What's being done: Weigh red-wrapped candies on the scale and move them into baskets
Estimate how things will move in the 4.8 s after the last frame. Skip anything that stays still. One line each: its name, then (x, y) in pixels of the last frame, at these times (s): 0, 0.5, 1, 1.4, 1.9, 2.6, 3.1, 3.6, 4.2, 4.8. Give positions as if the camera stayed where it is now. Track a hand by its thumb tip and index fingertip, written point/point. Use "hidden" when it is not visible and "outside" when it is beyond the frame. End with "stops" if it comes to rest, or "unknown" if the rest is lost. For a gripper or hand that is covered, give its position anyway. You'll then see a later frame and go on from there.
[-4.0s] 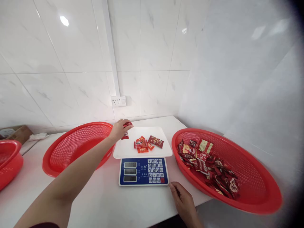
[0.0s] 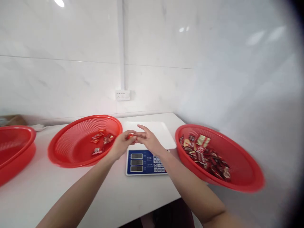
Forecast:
small red and gold candy: (133, 135) hidden hidden hidden hidden (80, 154) stops
red packet with gold edges: hidden hidden hidden (188, 133) (148, 135) stops
bunch of red candies: hidden hidden hidden hidden (189, 146) (167, 137) (149, 129) (140, 139) stops
left hand: (138, 136)/(137, 133) (125, 144)/(123, 139) (141, 161)/(143, 158) (141, 161)/(142, 158) (140, 160)/(142, 158) (140, 160)/(143, 158) (139, 160)/(143, 159) (134, 158)/(134, 152) (133, 156)/(126, 148) (137, 155)/(130, 148)
right hand: (136, 139)/(135, 126) (188, 145)/(184, 135) (200, 156)/(196, 152) (192, 123)/(189, 128) (188, 151)/(184, 142) (165, 136)/(162, 130) (146, 125)/(145, 122) (153, 125)/(151, 122) (203, 168)/(189, 156) (196, 163)/(183, 148)

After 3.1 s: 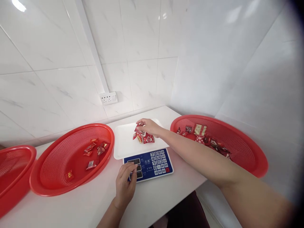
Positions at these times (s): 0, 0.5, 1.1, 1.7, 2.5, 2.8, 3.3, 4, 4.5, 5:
bunch of red candies: (142, 131) (134, 143) stops
bunch of red candies: hidden hidden hidden hidden hidden hidden hidden hidden (165, 139) (148, 138)
left hand: (135, 170)/(138, 167) (128, 168)/(127, 162) (127, 166)/(118, 159) (131, 164)/(123, 158) (132, 165)/(125, 159) (132, 165)/(125, 159) (133, 166)/(127, 160) (131, 167)/(130, 163) stops
right hand: (137, 128)/(136, 125) (144, 127)/(141, 124) (204, 161)/(188, 151) (196, 157)/(181, 143) (194, 144)/(188, 137) (193, 139)/(189, 133) (204, 164)/(193, 158) unknown

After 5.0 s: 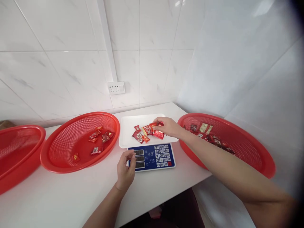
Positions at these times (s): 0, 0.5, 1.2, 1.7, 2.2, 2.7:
bunch of red candies: (156, 130) (150, 133) stops
shiny red candy packet: hidden (163, 132) (155, 125) (187, 144) (197, 166) (229, 157)
left hand: (134, 156)/(133, 151) (128, 155)/(120, 147) (130, 155)/(123, 147) (128, 158)/(124, 149) (127, 157)/(125, 148) (129, 156)/(127, 148)
right hand: (153, 127)/(152, 127) (158, 123)/(156, 122) (152, 129)/(150, 118) (178, 141)/(174, 125) (198, 161)/(194, 145) (224, 144)/(226, 138)

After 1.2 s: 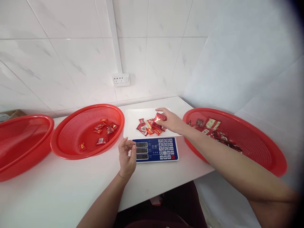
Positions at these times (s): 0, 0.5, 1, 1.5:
shiny red candy packet: (160, 118) (194, 138) (203, 160) (238, 153)
right hand: (157, 122)/(155, 111) (184, 134)/(181, 117) (204, 155)/(201, 139) (234, 139)/(237, 133)

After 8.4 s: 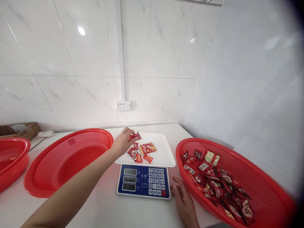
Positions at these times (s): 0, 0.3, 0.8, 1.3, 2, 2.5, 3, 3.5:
red packet with gold edges: (148, 148) (148, 148) (148, 148) (148, 148) (148, 148) (151, 145) (141, 139) (142, 145)
bunch of red candies: (134, 153) (134, 153) (139, 154) (138, 152) (79, 168) stops
bunch of red candies: (134, 136) (99, 139) (100, 154) stops
left hand: (137, 137)/(135, 136) (103, 136)/(101, 137) (147, 160)/(143, 143) (143, 151)/(138, 151) (134, 150)/(132, 136) (153, 151)/(154, 150) (143, 139)/(144, 141) (146, 159)/(143, 156)

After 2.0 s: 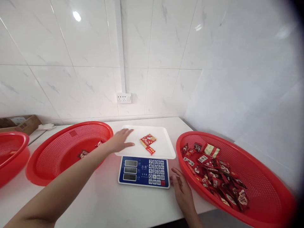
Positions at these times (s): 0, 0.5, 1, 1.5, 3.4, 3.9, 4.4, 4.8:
red packet with gold edges: (148, 140) (152, 138) (142, 132) (143, 138) hidden hidden (81, 144) (81, 144)
bunch of red candy packets: hidden hidden hidden hidden hidden hidden (222, 162) (219, 152)
left hand: (134, 143)/(133, 129) (153, 144)/(154, 143) (143, 132)/(144, 134) (146, 151)/(143, 148) unknown
right hand: (173, 175)/(171, 169) (175, 175)/(172, 169) (175, 175)/(172, 169) (174, 175)/(172, 170) (191, 172)/(188, 161) (218, 171)/(213, 157) (221, 171)/(215, 159) (215, 157)/(213, 151)

